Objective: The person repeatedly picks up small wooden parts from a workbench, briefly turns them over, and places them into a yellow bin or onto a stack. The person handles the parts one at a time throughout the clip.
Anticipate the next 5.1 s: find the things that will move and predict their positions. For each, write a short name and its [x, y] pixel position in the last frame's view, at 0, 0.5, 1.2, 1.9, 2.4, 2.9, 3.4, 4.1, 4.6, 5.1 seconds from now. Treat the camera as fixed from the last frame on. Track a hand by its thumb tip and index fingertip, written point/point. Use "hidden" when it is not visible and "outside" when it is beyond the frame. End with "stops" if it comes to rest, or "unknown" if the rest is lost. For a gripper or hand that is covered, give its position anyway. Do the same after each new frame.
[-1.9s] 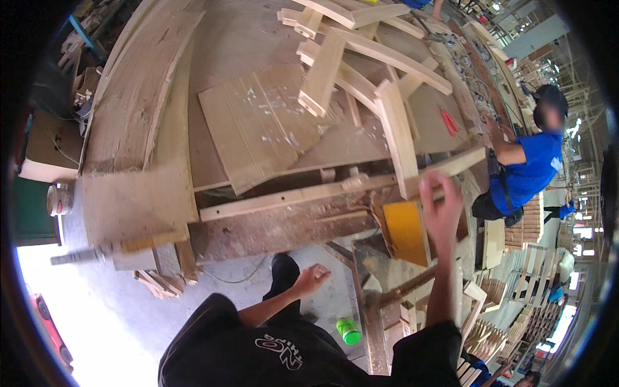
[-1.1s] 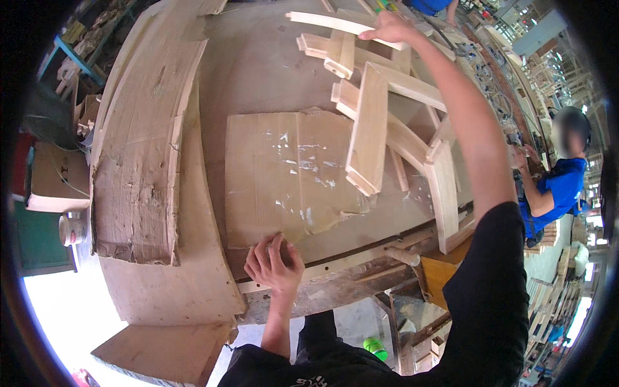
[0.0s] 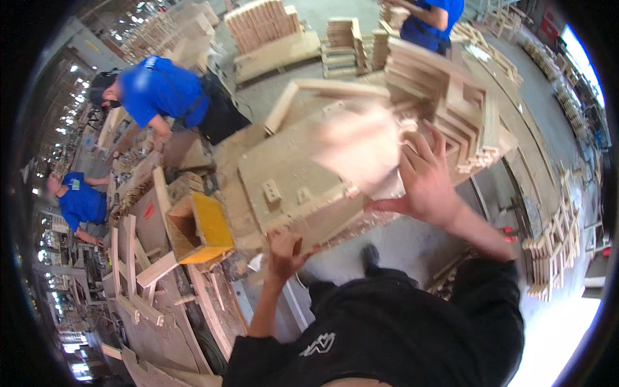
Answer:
L-shaped wooden frame piece: [348, 169] [379, 182] [356, 180] [356, 184] [360, 181] [365, 179] [373, 172] [350, 191] [362, 198] [414, 196]
left hand: [319, 249]/[299, 247] [332, 221]/[318, 215] [321, 218]/[302, 196] [323, 222]/[304, 196] [326, 219]/[308, 199] [327, 218]/[308, 199] [335, 215]/[314, 195] [281, 241]/[263, 238] [331, 229]/[322, 208] [337, 232]/[330, 212]
right hand: [378, 198]/[389, 147] [387, 189]/[406, 172] [373, 181]/[409, 163] [379, 166]/[424, 139] [380, 166]/[419, 145] [376, 168]/[425, 143] [382, 150]/[433, 134] [379, 164]/[402, 151] [451, 186]/[406, 202] [470, 212]/[429, 230]

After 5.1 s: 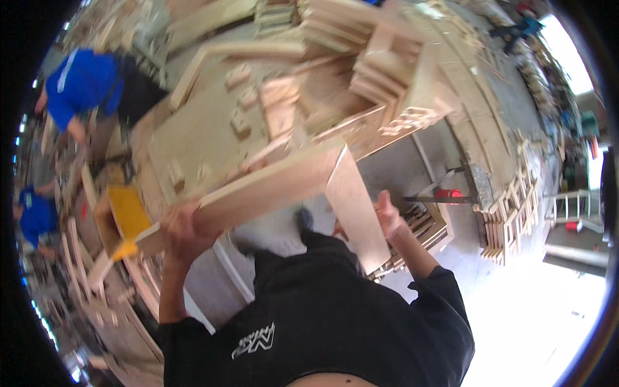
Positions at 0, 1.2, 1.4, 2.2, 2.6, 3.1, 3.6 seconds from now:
L-shaped wooden frame piece: [305, 174] [427, 58] [423, 51] [397, 38] [388, 40] [360, 31] [360, 31]
left hand: [219, 220]/[199, 202] [159, 185]/[148, 177] [155, 199]/[147, 195] [158, 213]/[150, 209] [167, 233]/[161, 231] [200, 250]/[201, 242] [180, 271]/[181, 273]
right hand: [387, 193]/[335, 210] [417, 92]/[436, 74] [422, 66]/[435, 58] [392, 65]/[407, 51] [395, 61]/[406, 46] [408, 32]/[424, 50] [200, 268]/[197, 254]

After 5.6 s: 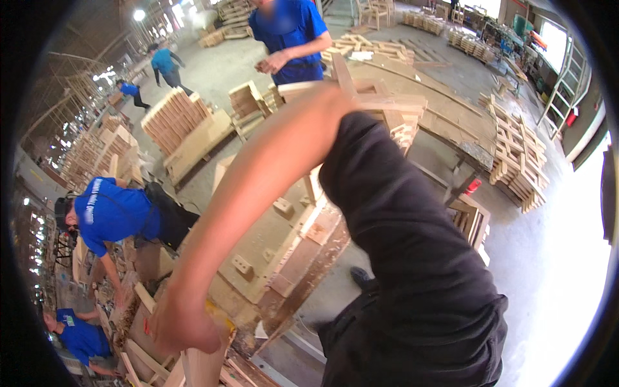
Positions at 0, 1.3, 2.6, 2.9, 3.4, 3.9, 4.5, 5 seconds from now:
L-shaped wooden frame piece: [203, 363] [319, 222] [311, 231] [324, 215] [324, 216] [324, 212] [319, 218] [319, 221]
left hand: outside [312, 245]/[291, 227] [310, 254]/[292, 241] [310, 252]/[285, 240] [270, 296]/[249, 306] [273, 289]/[249, 295] [298, 262]/[286, 250] [273, 302]/[251, 305]
right hand: [218, 345]/[196, 330] [352, 154]/[342, 133] [313, 210]/[331, 177] [316, 202]/[329, 178] [317, 196]/[333, 172] [322, 191]/[353, 158] [317, 196]/[345, 165] [318, 203]/[340, 175]

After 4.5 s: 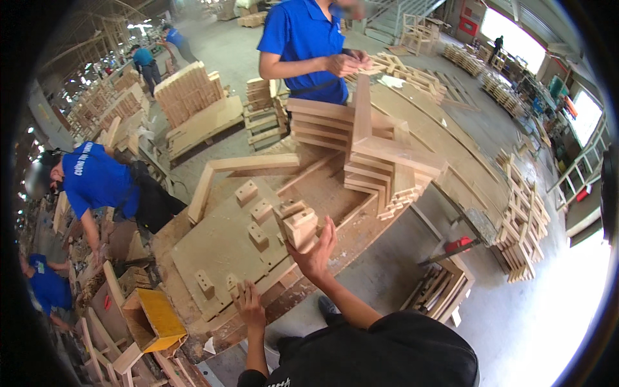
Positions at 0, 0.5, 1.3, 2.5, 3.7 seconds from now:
left hand: [258, 296]/[248, 282] [226, 323]/[205, 320] [220, 318]/[202, 316] [216, 321]/[202, 318] [232, 312]/[202, 309]
right hand: [289, 242]/[325, 221] [290, 246]/[320, 223] [289, 248]/[312, 225] [312, 233]/[321, 197] [287, 232]/[324, 202]

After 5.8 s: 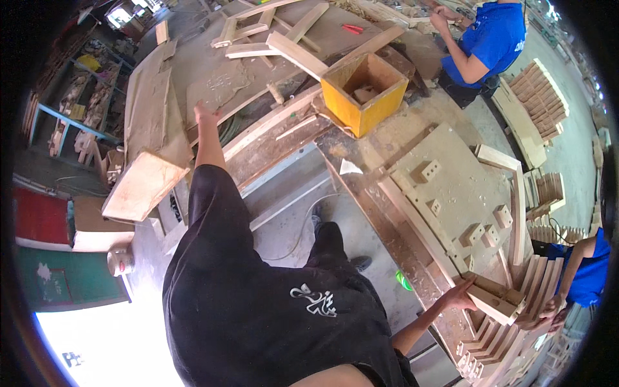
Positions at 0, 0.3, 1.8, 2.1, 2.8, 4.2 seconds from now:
L-shaped wooden frame piece: [453, 276] [444, 288] [448, 266] [447, 258] [447, 258] [448, 270]
glue-stained cardboard sheet: [219, 85] [212, 86] hidden [542, 79] outside hidden
left hand: [200, 94]/[205, 100] [215, 107]/[213, 105] unknown
right hand: [475, 273]/[481, 298] [471, 283]/[474, 300] [452, 283]/[465, 297] [471, 340]/[490, 322] outside [490, 293]/[506, 320]

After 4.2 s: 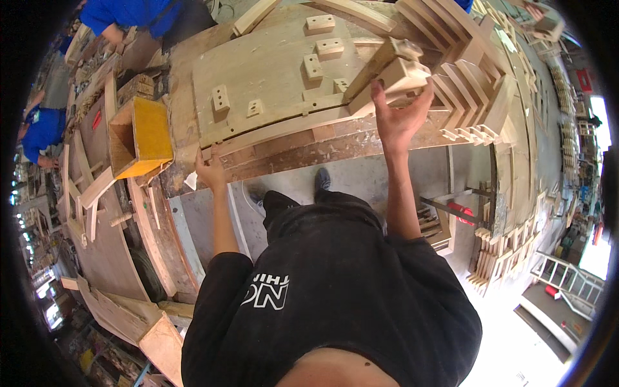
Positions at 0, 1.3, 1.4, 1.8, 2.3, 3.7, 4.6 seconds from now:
L-shaped wooden frame piece: [343, 114] [336, 121] [329, 124] [340, 123] [417, 58] [450, 141] [411, 130]
left hand: [217, 141]/[203, 143] [292, 144]/[287, 122] [291, 147]/[288, 123] [280, 159]/[280, 132] [269, 81]/[297, 16] unknown
right hand: [372, 87]/[432, 78] [435, 132]/[408, 112] [432, 147]/[396, 133] [424, 213]/[393, 175] [466, 238]/[456, 163] [511, 209]/[532, 207] [467, 233]/[499, 213]

